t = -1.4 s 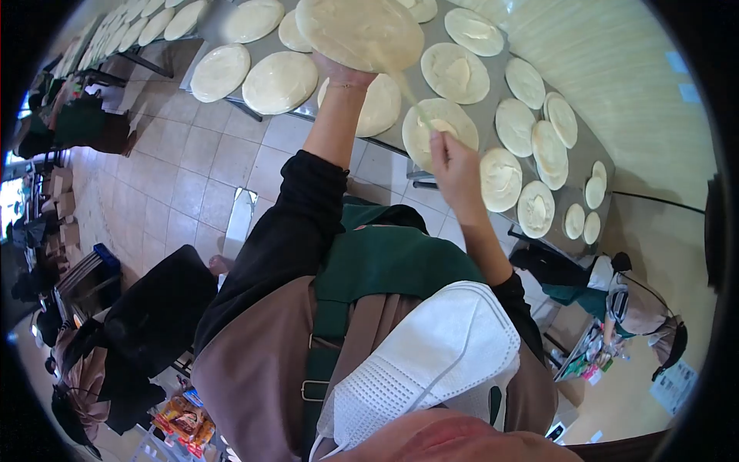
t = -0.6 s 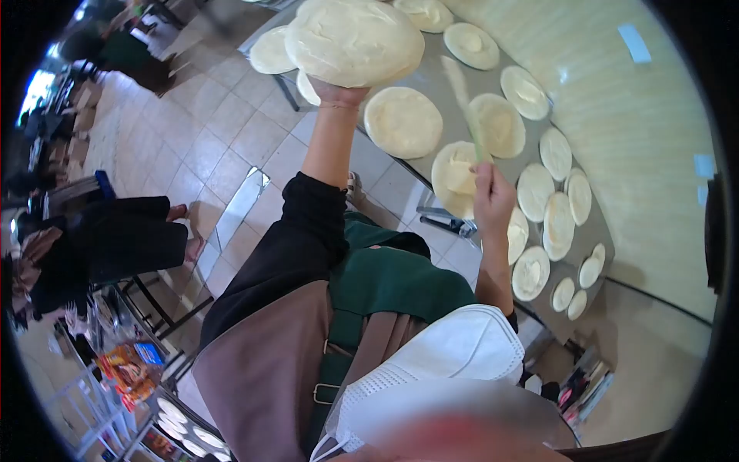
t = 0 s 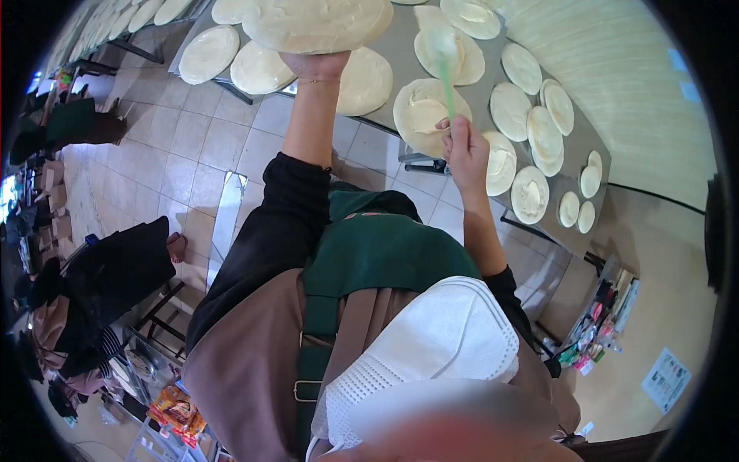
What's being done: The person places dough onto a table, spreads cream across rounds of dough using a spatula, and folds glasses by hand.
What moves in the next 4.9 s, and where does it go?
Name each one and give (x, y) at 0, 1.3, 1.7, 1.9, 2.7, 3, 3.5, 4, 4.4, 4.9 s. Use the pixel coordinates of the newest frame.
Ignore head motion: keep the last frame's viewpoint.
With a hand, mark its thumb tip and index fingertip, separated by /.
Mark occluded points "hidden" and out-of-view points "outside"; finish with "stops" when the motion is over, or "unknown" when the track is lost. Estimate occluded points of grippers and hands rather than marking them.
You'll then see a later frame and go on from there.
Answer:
green spatula: (446, 75) (431, 56) (425, 84) (459, 74) (400, 93) (425, 64) (446, 88) (376, 104) (399, 87) (391, 94)
cream-covered dough round: (318, 16) (391, 66) (398, 74) (399, 67) (404, 73) (408, 74) (381, 50) (383, 47) (370, 42) (327, 37)
left hand: (269, 20)/outside (350, 51)/(381, 38) (360, 54)/(394, 48) (356, 49)/(392, 40) (372, 51)/(407, 49) (374, 45)/(408, 46) (341, 34)/(376, 23) (348, 35)/(382, 26) (327, 32)/(362, 19) (289, 37)/(317, 13)
right hand: (456, 119)/(439, 130) (456, 95)/(456, 111) (449, 114)/(456, 120) (466, 107)/(466, 120) (438, 123)/(441, 125) (459, 98)/(463, 102) (464, 113)/(461, 122) (417, 127)/(423, 137) (428, 119)/(434, 130) (419, 129)/(424, 139)

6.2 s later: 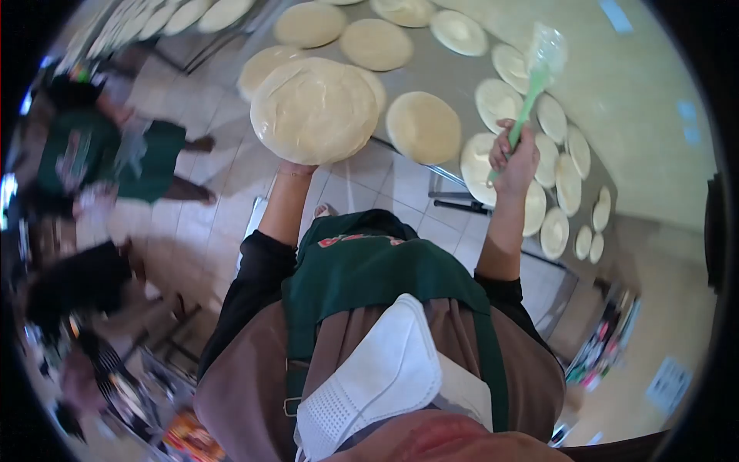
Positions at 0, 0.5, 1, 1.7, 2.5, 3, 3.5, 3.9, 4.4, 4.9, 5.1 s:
green spatula: (531, 92) (584, 178) (593, 148) (426, 11) (253, 7) (235, 14) (201, 38) (247, 4) outside (133, 6) outside
cream-covered dough round: (314, 111) (440, 76) stops
brown-framed glasses: hidden hidden hidden hidden (108, 172) (95, 173) (117, 171) (162, 150) (145, 112) (102, 133) (99, 120)
left hand: (286, 110)/(314, 90) (420, 59)/(444, 55) (420, 60)/(430, 55) (172, 149)/(166, 153) (114, 167)/(95, 152) (102, 165)/(97, 161) (117, 168)/(120, 152) (161, 147)/(164, 141) (134, 105)/(151, 98) (92, 129)/(104, 122) (87, 116)/(103, 109)
right hand: (527, 124)/(502, 123) (576, 196)/(560, 190) (588, 167)/(574, 164) (430, 33)/(409, 42) (265, 18)/(252, 39) (249, 28)/(236, 50) (216, 53)/(207, 78) (255, 21)/(242, 39) outside/(203, 6) (136, 14)/(128, 26) (136, 3)/(132, 13)

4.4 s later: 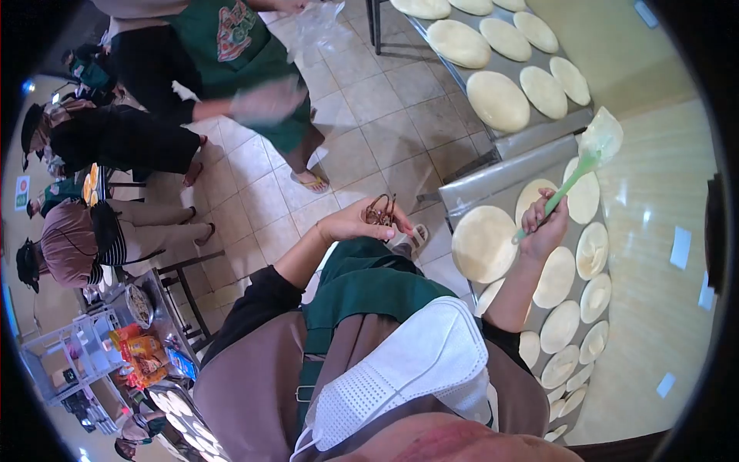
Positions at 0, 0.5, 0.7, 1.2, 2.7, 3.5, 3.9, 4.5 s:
green spatula: (577, 173) (514, 60) (558, 81) (632, 240) (592, 248) (582, 245) (574, 267) (396, 417)
brown-framed glasses: (380, 213) (285, 125) (291, 98) (412, 85) hidden hidden (580, 119) (580, 119)
left hand: (393, 241)/(408, 227) (281, 125)/(303, 126) (284, 93)/(312, 101) (418, 85)/(424, 91) (589, 125)/(601, 107) (582, 129)/(592, 124) (596, 122)/(591, 113) (522, 239)/(515, 236)
right hand: (567, 197)/(544, 190) (505, 83)/(472, 72) (542, 101)/(509, 83) (610, 244)/(597, 214) (572, 230)/(560, 217) (563, 225)/(550, 211) (548, 244)/(540, 225) (371, 401)/(380, 377)

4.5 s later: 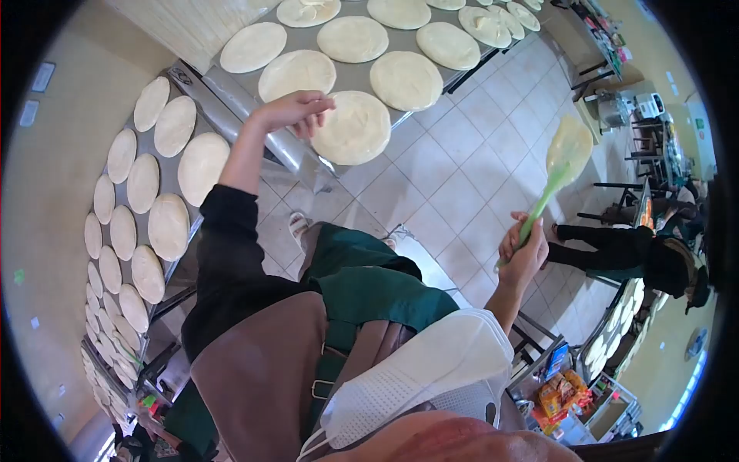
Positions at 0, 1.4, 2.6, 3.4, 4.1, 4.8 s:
green spatula: (552, 187) (525, 4) (466, 7) (476, 8) outside outside
dough round with cream dollop: (308, 9) (309, 7) (427, 4) outside outside outside
left hand: (326, 108)/(327, 114) (287, 9)/(292, 16) outside outside outside outside
right hand: (542, 219)/(516, 215) (535, 21)/(522, 28) (498, 17)/(500, 21) (498, 16)/(499, 21) (501, 9)/(506, 15) (503, 15)/(508, 22)

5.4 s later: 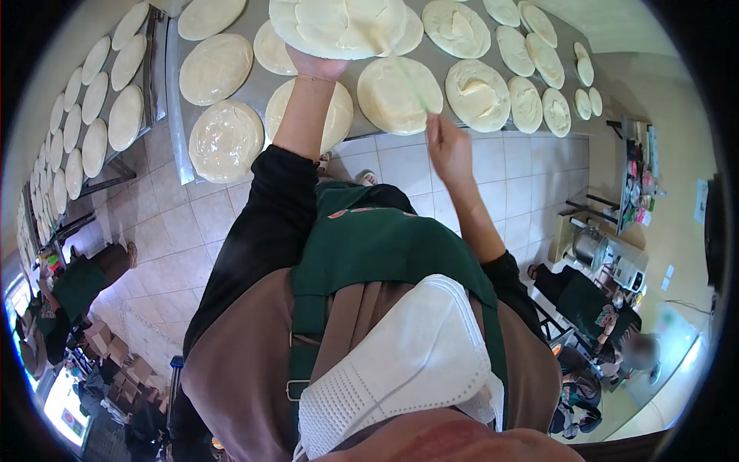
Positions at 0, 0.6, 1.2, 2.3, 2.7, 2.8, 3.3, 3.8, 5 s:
green spatula: (406, 76) (366, 80) (387, 70) (370, 70) (376, 82) (376, 98) (371, 94) (373, 94) (405, 98)
dough round with cream dollop: (337, 20) (331, 15) (354, 27) (372, 45) (377, 64) (376, 59) (359, 40) (336, 30) (318, 28)
left hand: (288, 13)/outside (287, 15)/outside (311, 22)/outside (327, 17)/(363, 11) (335, 21)/(374, 25) (339, 21)/(368, 25) (305, 1)/outside (281, 4)/outside (271, 26)/outside
right hand: (429, 118)/(432, 126) (414, 124)/(417, 130) (412, 101)/(419, 116) (424, 100)/(432, 105) (438, 101)/(447, 102) (440, 112)/(449, 113) (429, 118)/(436, 121) (424, 122)/(432, 127) (416, 126)/(415, 132)

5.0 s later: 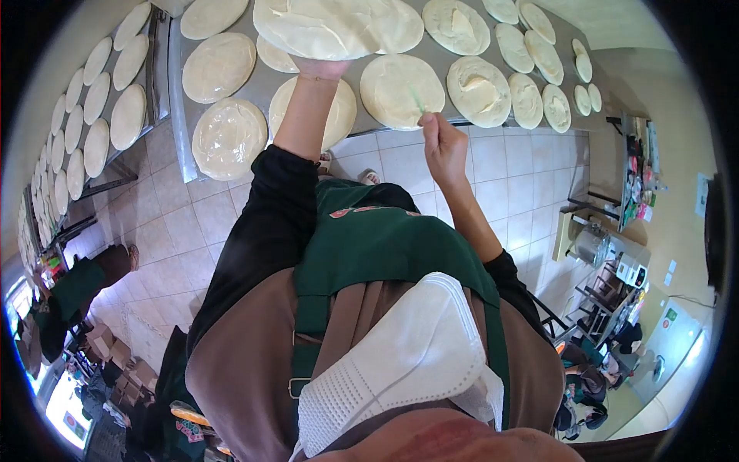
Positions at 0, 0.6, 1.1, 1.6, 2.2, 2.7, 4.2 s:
green spatula: (410, 90) (421, 55) (428, 27) (381, 44) (400, 54) (385, 63) (396, 67)
dough round with cream dollop: (323, 23) (335, 29) (358, 30) (380, 47) (390, 40) (390, 47) (388, 61)
left hand: (277, 21)/outside (290, 28)/(322, 4) (305, 28)/(339, 5) (335, 30)/(368, 20) (344, 25)/(379, 12) (342, 23)/(379, 15) (354, 23)/(381, 22)
right hand: (422, 118)/(420, 124) (442, 96)/(440, 111) (450, 68)/(442, 82) (428, 71)/(437, 82) (428, 85)/(429, 97) (434, 90)/(439, 94) (450, 90)/(456, 88)

